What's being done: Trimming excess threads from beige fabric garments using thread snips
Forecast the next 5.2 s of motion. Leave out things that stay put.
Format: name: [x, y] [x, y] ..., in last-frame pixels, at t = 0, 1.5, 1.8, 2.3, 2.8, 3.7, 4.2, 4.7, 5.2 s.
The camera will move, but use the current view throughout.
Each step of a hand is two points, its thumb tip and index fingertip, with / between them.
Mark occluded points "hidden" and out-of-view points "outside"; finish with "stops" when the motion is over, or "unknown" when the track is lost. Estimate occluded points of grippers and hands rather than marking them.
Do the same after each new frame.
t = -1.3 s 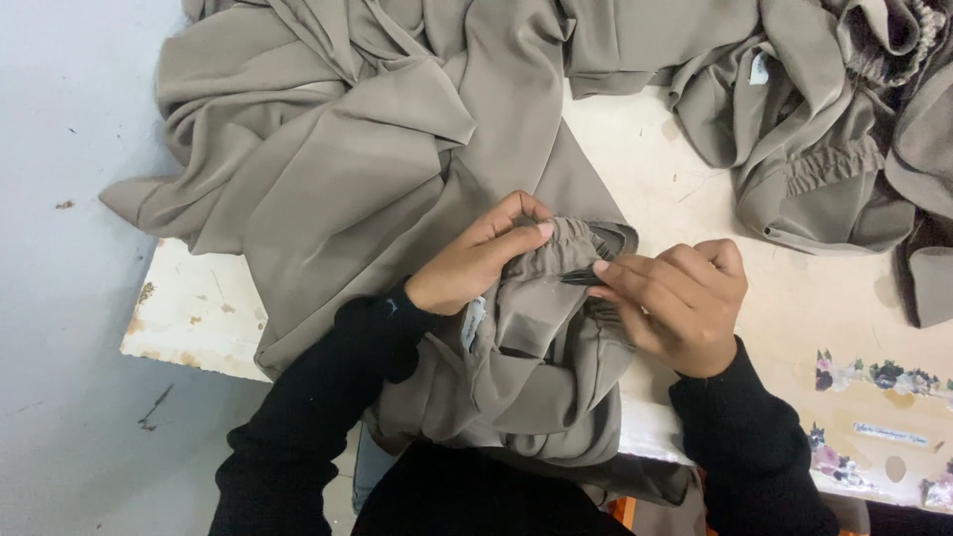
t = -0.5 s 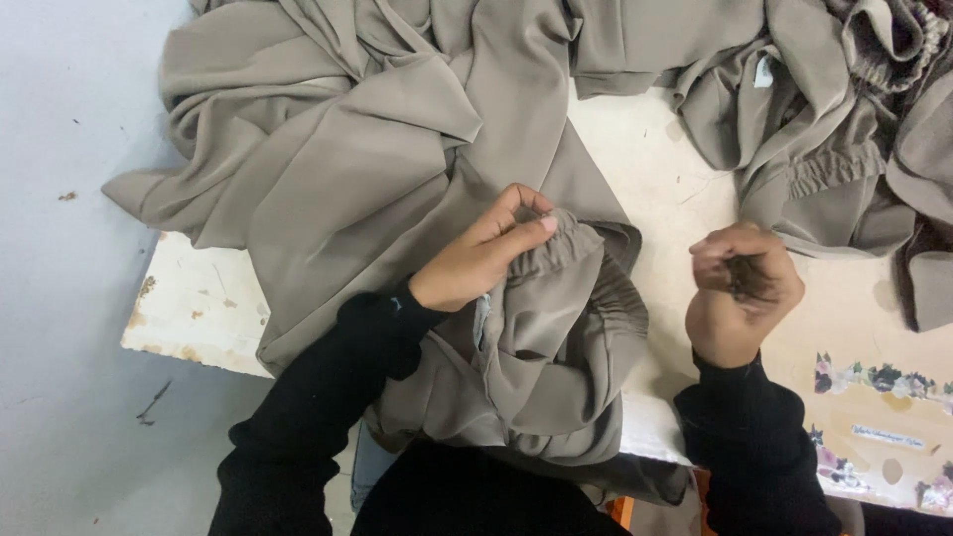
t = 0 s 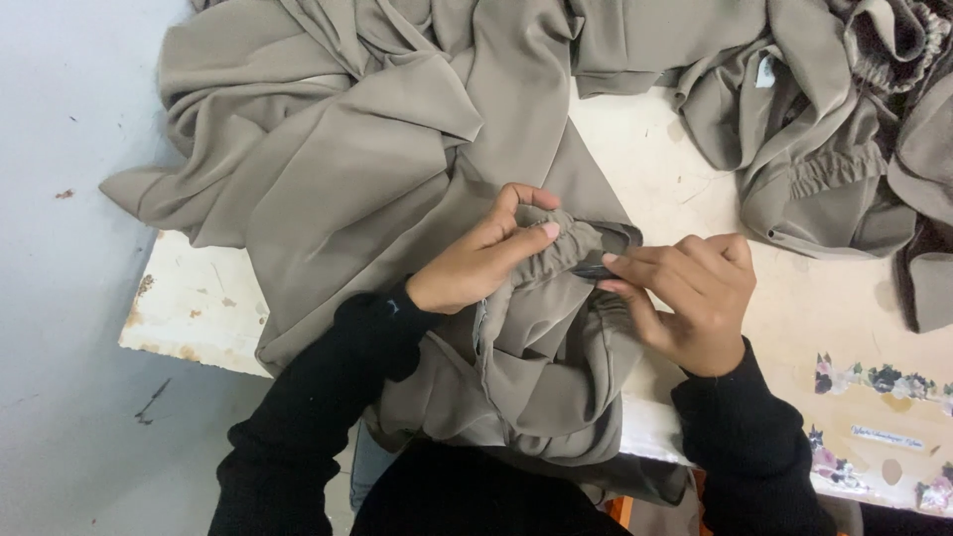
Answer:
black and teal thread snips: [602, 272] [586, 278] [589, 274] [628, 263] [601, 277] [585, 280] [639, 279] [703, 260] [681, 256]
beige garment with elastic waistband: [533, 351] [533, 354] [532, 354] [531, 353] [530, 352] [529, 353] [519, 336] [532, 333] [538, 339]
left hand: [545, 233]/[551, 210] [548, 240]/[559, 202] [549, 236]/[559, 199] [559, 267]/[561, 196] [550, 292]/[545, 167] [542, 303]/[546, 157] [493, 271]/[545, 161] [543, 254]/[538, 213] [587, 283]/[592, 239]
right hand: [600, 266]/[607, 263] [588, 273]/[591, 270] [593, 270]/[596, 265] [595, 274]/[617, 239] [594, 277]/[600, 261] [583, 277]/[587, 269] [583, 291]/[603, 232] [637, 252]/[633, 242] [628, 242]/[629, 231]

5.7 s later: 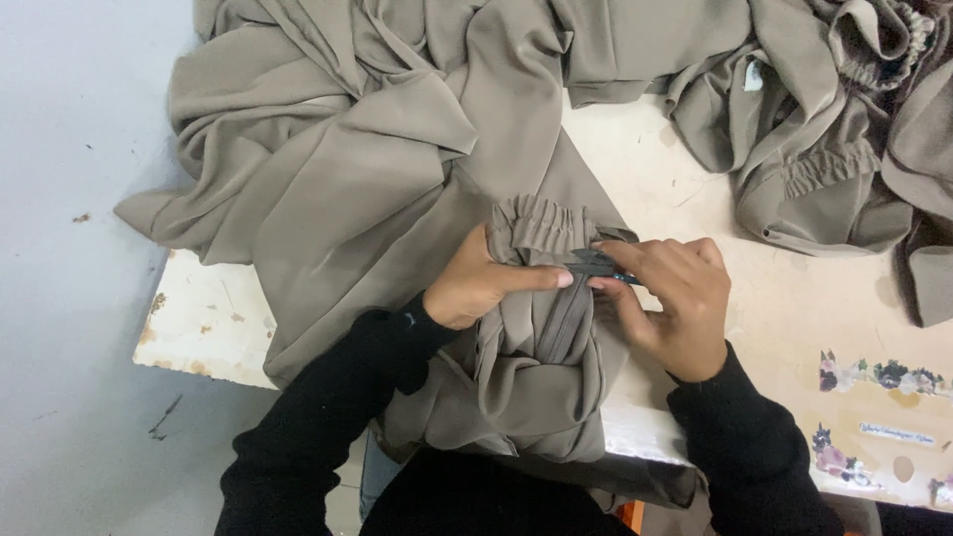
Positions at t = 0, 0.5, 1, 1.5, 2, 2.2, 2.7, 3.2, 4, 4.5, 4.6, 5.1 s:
black and teal thread snips: [603, 268] [603, 262] [642, 245] [619, 283] [612, 269] [621, 261] [659, 249] [657, 254] [641, 249] [638, 251] [644, 259] [680, 253]
left hand: [574, 284]/[570, 239] [573, 281]/[570, 241] [580, 270]/[566, 230] [574, 278]/[571, 240] [567, 269]/[566, 234] [569, 274]/[568, 235] [572, 276]/[573, 243] [567, 287]/[575, 248] [583, 271]/[573, 243] [581, 270]/[577, 246] [574, 260]/[572, 235] [559, 246]/[552, 231]
right hand: [594, 273]/[599, 246] [599, 266]/[603, 248] [619, 248]/[635, 227] [590, 277]/[598, 259] [600, 272]/[612, 255] [604, 262]/[616, 248] [627, 245]/[642, 238] [624, 246]/[639, 234] [620, 244]/[636, 237] [622, 248]/[640, 242] [621, 254]/[636, 245] [641, 250]/[650, 248]

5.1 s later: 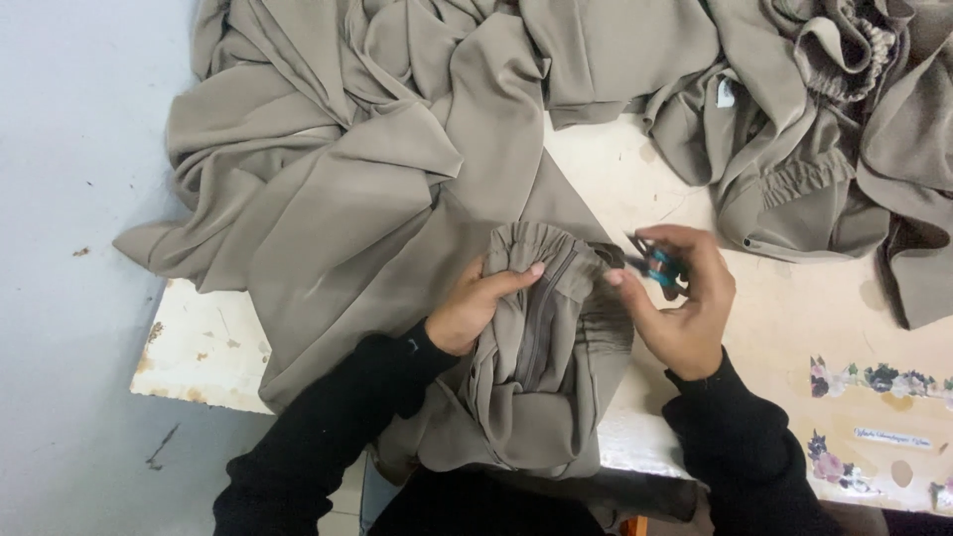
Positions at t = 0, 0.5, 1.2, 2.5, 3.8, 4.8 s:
black and teal thread snips: [658, 265] [642, 269] [643, 279] [619, 293] [612, 285] [601, 282]
beige garment with elastic waistband: [533, 360] [534, 361] [516, 365] [517, 356] stops
left hand: [543, 262]/[538, 248] [542, 263]/[541, 243] [524, 299]/[544, 297] [533, 258]/[513, 246] [502, 220]/[499, 209] [546, 280]/[538, 229]
right hand: [620, 263]/[629, 262] [606, 255]/[615, 263] [614, 272]/[635, 264] [561, 318]/[592, 238] [556, 284]/[562, 272] [577, 276]/[597, 256]

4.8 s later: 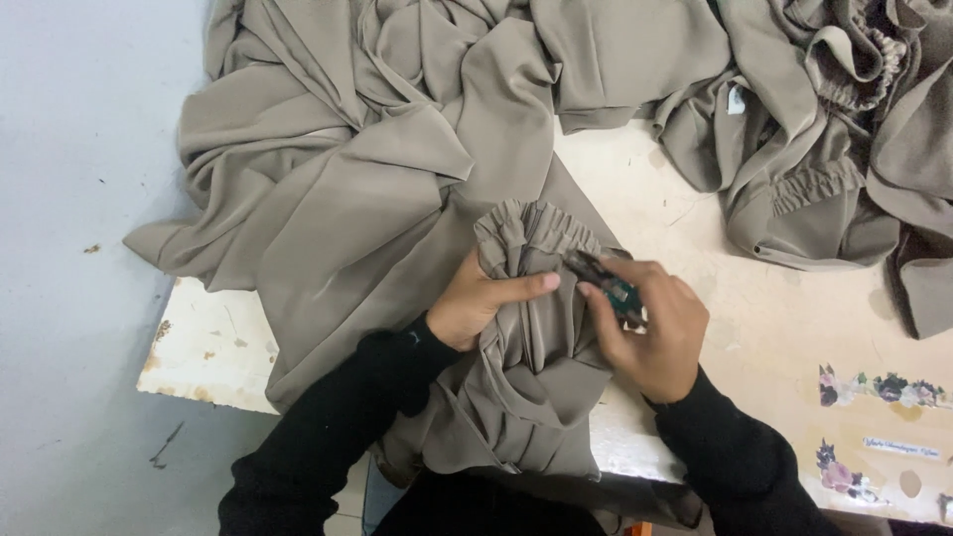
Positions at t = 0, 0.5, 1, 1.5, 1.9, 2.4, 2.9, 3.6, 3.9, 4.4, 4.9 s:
black and teal thread snips: [610, 287] [614, 289] [662, 258] [617, 264] [608, 267] [602, 272] [599, 274] [647, 301] [688, 263] [712, 267] [834, 259]
beige garment with elastic waistband: [521, 354] [518, 355] [523, 354] [520, 356] [519, 357] [519, 360] [521, 362] [524, 346] [540, 354] [560, 335] [607, 332]
left hand: [556, 284]/[548, 233] [546, 253]/[530, 227] [544, 263]/[539, 222] [548, 275]/[538, 209] [553, 286]/[541, 208] [555, 280]/[553, 219] [557, 285]/[558, 229] [526, 272]/[536, 233] [538, 273]/[478, 203] [594, 438]/[605, 418] [585, 292]/[591, 277]
right hand: [587, 281]/[607, 261] [575, 285]/[610, 255] [630, 246]/[669, 222] [608, 264]/[618, 249] [605, 266]/[609, 257] [601, 275]/[603, 257] [608, 268]/[602, 263] [576, 308]/[575, 297] [636, 249]/[627, 264] [664, 250]/[657, 234] [779, 257]/[789, 232]

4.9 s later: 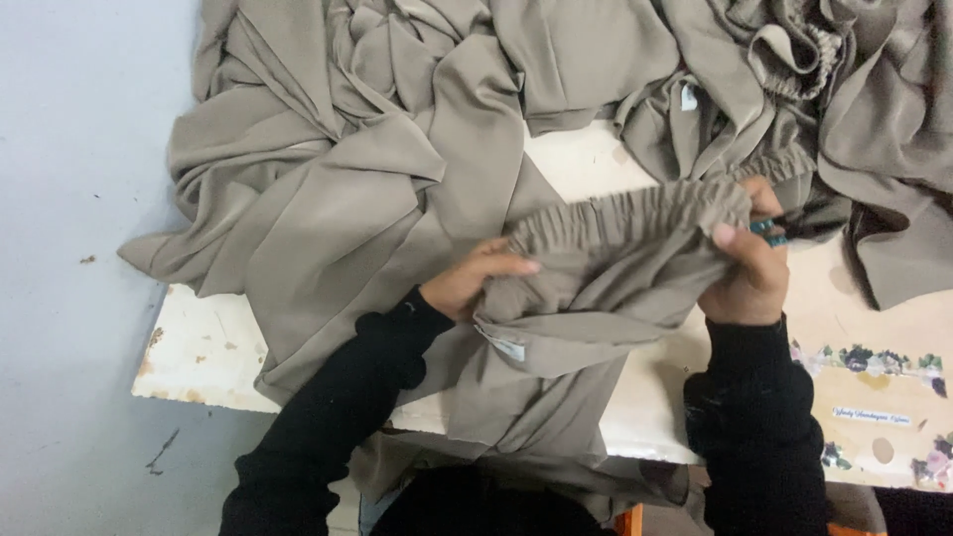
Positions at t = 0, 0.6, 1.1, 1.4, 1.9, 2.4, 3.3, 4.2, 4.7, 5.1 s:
black and teal thread snips: [771, 229] [576, 348] [594, 255] [638, 203] [711, 183] [636, 210] [553, 271] [523, 277] [524, 279] [612, 259]
beige garment with elastic waistband: [573, 313] [500, 321] [505, 326] [534, 339] [563, 336] [552, 341] [527, 342] [520, 340] [521, 342] [529, 329]
left hand: [550, 275]/[559, 264] [446, 189]/[481, 182] [504, 236]/[476, 186] [559, 332]/[575, 301] [557, 324]/[540, 336] [554, 283]/[540, 267] [504, 232]/[500, 223] [508, 242]/[501, 228] [510, 246]/[507, 231] [499, 239]/[516, 231]
right hand: [723, 231]/[732, 208] [568, 357]/[547, 340] [525, 265]/[559, 283] [568, 193]/[584, 207] [663, 158]/[665, 185] [578, 204]/[592, 204] [547, 283]/[556, 252] [531, 282]/[533, 276] [535, 281]/[534, 275] [567, 241]/[611, 193]

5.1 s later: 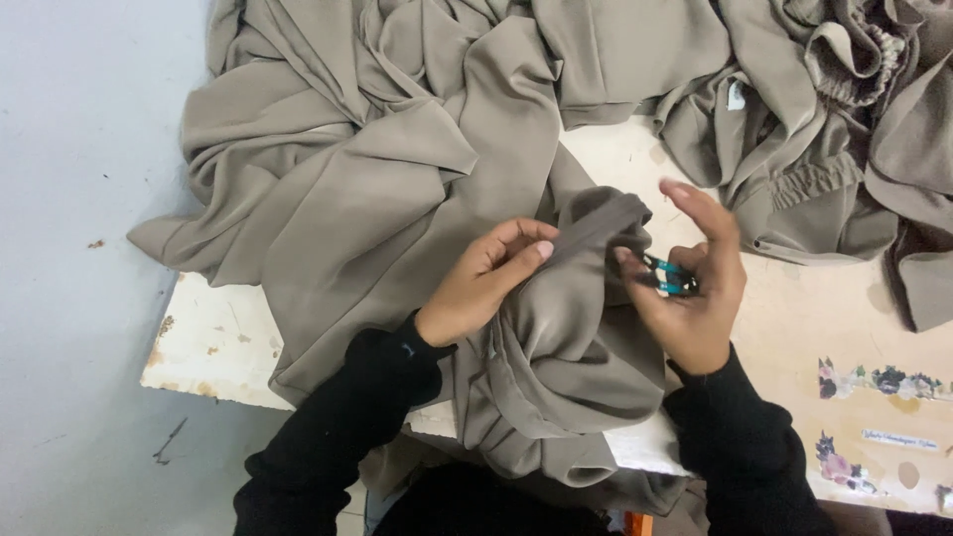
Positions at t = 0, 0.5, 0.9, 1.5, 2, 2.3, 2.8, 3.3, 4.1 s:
black and teal thread snips: [666, 277] [730, 259] [728, 241] [608, 308] [631, 283] [646, 319] [670, 291] [618, 278] [676, 248]
beige garment with elastic waistband: [566, 342] [574, 359] [588, 359] [570, 370] [573, 372] [570, 364] [569, 358] [567, 363] [582, 364]
left hand: [540, 246]/[554, 237] [551, 285]/[567, 263] [572, 290]/[589, 289] [578, 302]/[580, 291] [594, 315]/[563, 311] [577, 299]/[545, 292] [577, 287]/[537, 278] [575, 292]/[533, 278] [584, 318]/[540, 312]
right hand: [616, 253]/[671, 206] [666, 252]/[670, 265] [694, 217]/[708, 253] [609, 286]/[588, 269] [590, 278]/[599, 284] [612, 272]/[607, 271] [612, 288]/[627, 280] [601, 279]/[612, 266] [670, 244]/[658, 241]

